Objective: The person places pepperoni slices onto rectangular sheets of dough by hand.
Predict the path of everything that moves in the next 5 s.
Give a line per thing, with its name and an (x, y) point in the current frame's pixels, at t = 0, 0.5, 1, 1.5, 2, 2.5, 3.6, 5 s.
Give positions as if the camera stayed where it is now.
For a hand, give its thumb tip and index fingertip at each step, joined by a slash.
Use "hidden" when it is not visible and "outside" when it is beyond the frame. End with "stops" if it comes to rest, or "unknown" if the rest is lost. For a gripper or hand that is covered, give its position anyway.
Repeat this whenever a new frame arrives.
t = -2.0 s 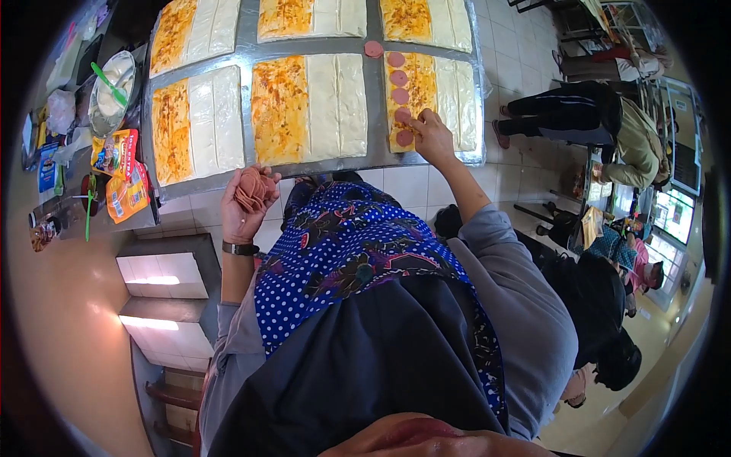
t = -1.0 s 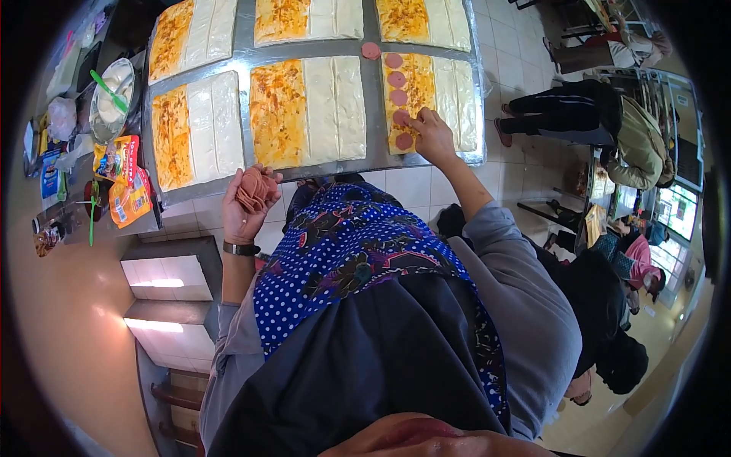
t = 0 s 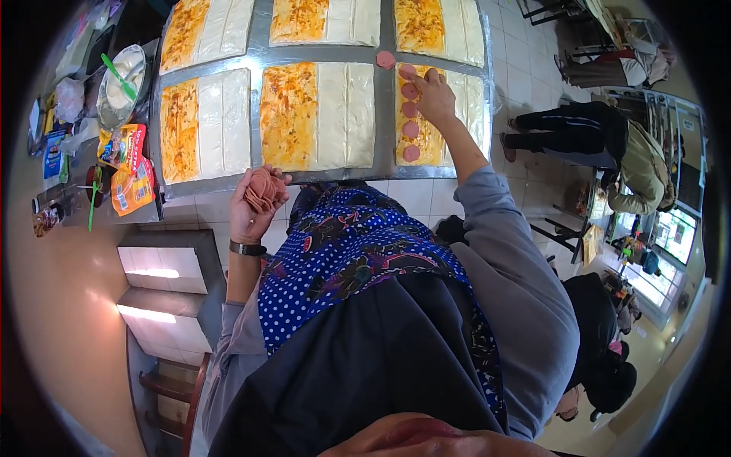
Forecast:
stack of pepperoni slices: (257, 197) (252, 203) (237, 229) (229, 246) (227, 246) (230, 241) (245, 211) (224, 178)
round pepperoni slice: (385, 59) (379, 59) (330, 85) (269, 161) stops
round pepperoni slice: hidden hidden (332, 84) (269, 158) (271, 138) stops
round pepperoni slice: hidden hidden (327, 95) (327, 95) (327, 95) (366, 70) (250, 130) (270, 115)
right hand: (420, 94)/(415, 81) (382, 58)/(387, 53) (332, 83)/(330, 74) (263, 154)/(264, 151) (270, 134)/(269, 126) (378, 59)/(378, 52) (256, 121)/(254, 113) (268, 91)/(265, 87)

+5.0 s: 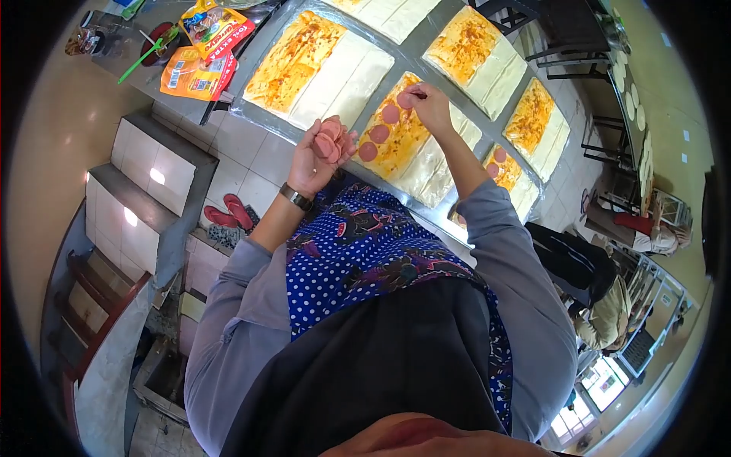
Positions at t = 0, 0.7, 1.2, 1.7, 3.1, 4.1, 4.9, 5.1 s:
stack of pepperoni slices: (331, 141) (292, 116) (279, 99) (278, 97) (292, 109) (252, 93) (184, 89) (184, 86)
left hand: (316, 121)/(339, 120) (281, 94)/(307, 97) (272, 79)/(296, 85) (272, 76)/(297, 83) (287, 87)/(311, 95) (242, 73)/(262, 73) (179, 73)/(197, 73) (179, 70)/(197, 70)
right hand: (410, 97)/(408, 91) (421, 80)/(424, 77) (423, 99)/(418, 83) (415, 109)/(408, 96) (381, 169)/(371, 155) (247, 90)/(250, 76) (246, 85)/(247, 78) (254, 80)/(258, 73)

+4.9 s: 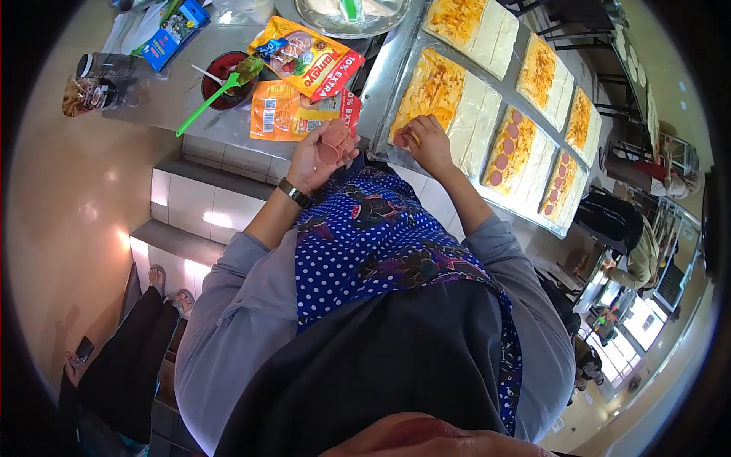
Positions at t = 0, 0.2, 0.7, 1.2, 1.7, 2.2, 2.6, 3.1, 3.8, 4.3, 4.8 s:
stack of pepperoni slices: (335, 142) (335, 139) (337, 135) (338, 132) (341, 125) (333, 120) (342, 110) (343, 109) (343, 109) (346, 111) (349, 111)
left hand: (323, 123)/(345, 123) (322, 120)/(345, 118) (324, 116)/(345, 113) (324, 112)/(346, 112) (329, 107)/(350, 106) (318, 105)/(337, 98) (329, 98)/(344, 94) (330, 94)/(347, 92) (330, 92)/(349, 90) (334, 93)/(353, 94) (338, 93)/(357, 94)
right hand: (409, 136)/(410, 129) (414, 130)/(416, 123) (418, 114)/(420, 110) (424, 97)/(426, 93) (431, 77)/(432, 72) (369, 112)/(371, 104) (350, 128)/(350, 117) (439, 60)/(443, 56) (447, 84)/(435, 73) (444, 108)/(424, 94) (437, 125)/(419, 111)

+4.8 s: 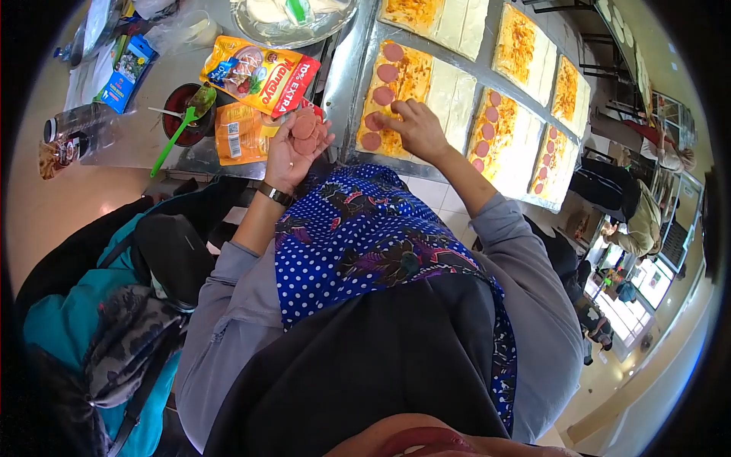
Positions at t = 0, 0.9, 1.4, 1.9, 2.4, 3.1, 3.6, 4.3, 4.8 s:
stack of pepperoni slices: (306, 130) (315, 132) (359, 145) (504, 224) (547, 261) (590, 246) (605, 214) (622, 129) (617, 94)
round pepperoni slice: hidden hidden hidden hidden hidden hidden hidden (626, 125) (619, 64)
left hand: (291, 115)/(312, 110) (302, 114)/(322, 110) (355, 125)/(372, 127) (512, 210)/(512, 216) (555, 254)/(552, 258) (595, 241)/(593, 245) (609, 206)/(608, 209) (625, 123)/(623, 123) (617, 89)/(616, 85)
right hand: (404, 127)/(382, 115) (396, 153)/(378, 142) (414, 174)/(407, 155) (523, 245)/(525, 240) (552, 267)/(555, 266) (591, 248)/(591, 244) (607, 213)/(607, 209) (630, 125)/(627, 120) (623, 65)/(618, 61)

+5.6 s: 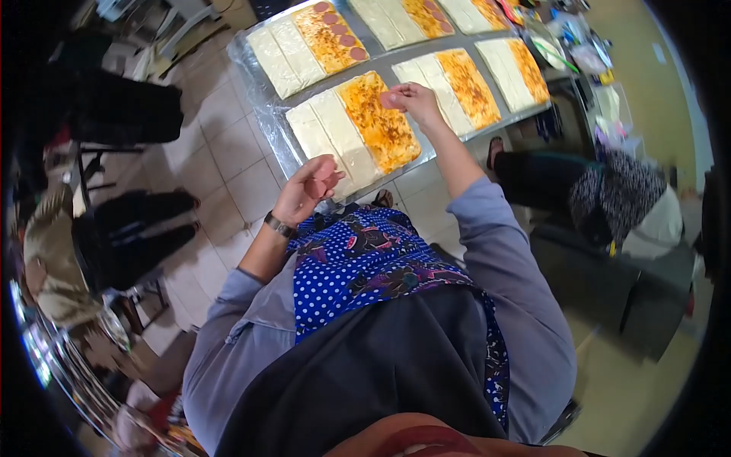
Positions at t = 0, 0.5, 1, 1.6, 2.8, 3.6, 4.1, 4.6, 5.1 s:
stack of pepperoni slices: (323, 176) (318, 221) (305, 200) (360, 192) (411, 183) (403, 189) (400, 187) (393, 200) (389, 210)
round pepperoni slice: (392, 101) (370, 79) stops
round pepperoni slice: hidden hidden hidden hidden hidden hidden (408, 176) (410, 145) (412, 148)
left hand: (315, 161)/(331, 160) (302, 213)/(314, 200) (288, 193)/(302, 180) (342, 185)/(355, 172) (395, 172)/(408, 163) (397, 176)/(406, 171) (397, 176)/(402, 170) (388, 189)/(391, 183) (381, 200)/(386, 194)
right hand: (390, 97)/(392, 93) (370, 76)/(370, 71) (382, 92)/(383, 88) (389, 108)/(390, 105) (416, 173)/(405, 163) (401, 122)/(402, 116) (412, 172)/(410, 168) (414, 138)/(414, 135) (422, 138)/(417, 132)

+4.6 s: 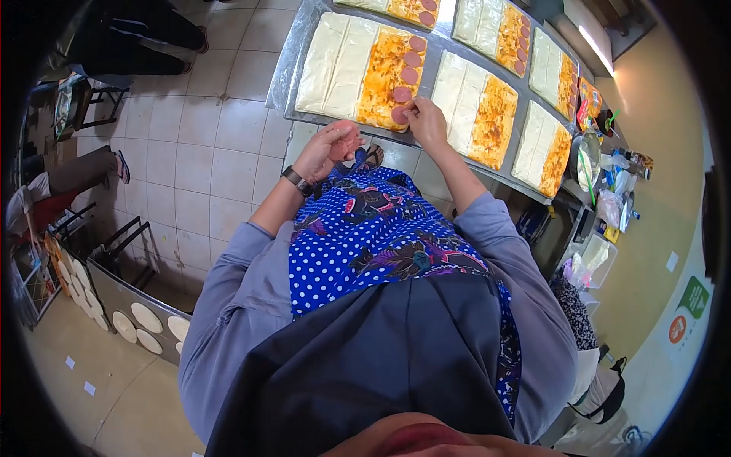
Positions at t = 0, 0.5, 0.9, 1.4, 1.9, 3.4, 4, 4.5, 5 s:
stack of pepperoni slices: (344, 141) (332, 146) (324, 148) (322, 152) (322, 152) (331, 146) (435, 132) (488, 136) (493, 134)
round pepperoni slice: hidden hidden hidden hidden hidden (442, 112) (512, 93) (524, 97) (524, 98)
left hand: (347, 126)/(355, 126) (333, 130)/(341, 131) (323, 130)/(337, 131) (319, 133)/(334, 135) (318, 135)/(334, 135) (332, 131)/(346, 133) (441, 124)/(443, 125) (492, 132)/(493, 126) (498, 138)/(498, 127)
right hand: (409, 112)/(412, 110) (415, 113)/(416, 105) (418, 129)/(407, 119) (419, 109)/(410, 98) (428, 98)/(417, 89) (446, 108)/(443, 99) (514, 93)/(516, 91) (517, 101)/(518, 98) (512, 119)/(510, 116)

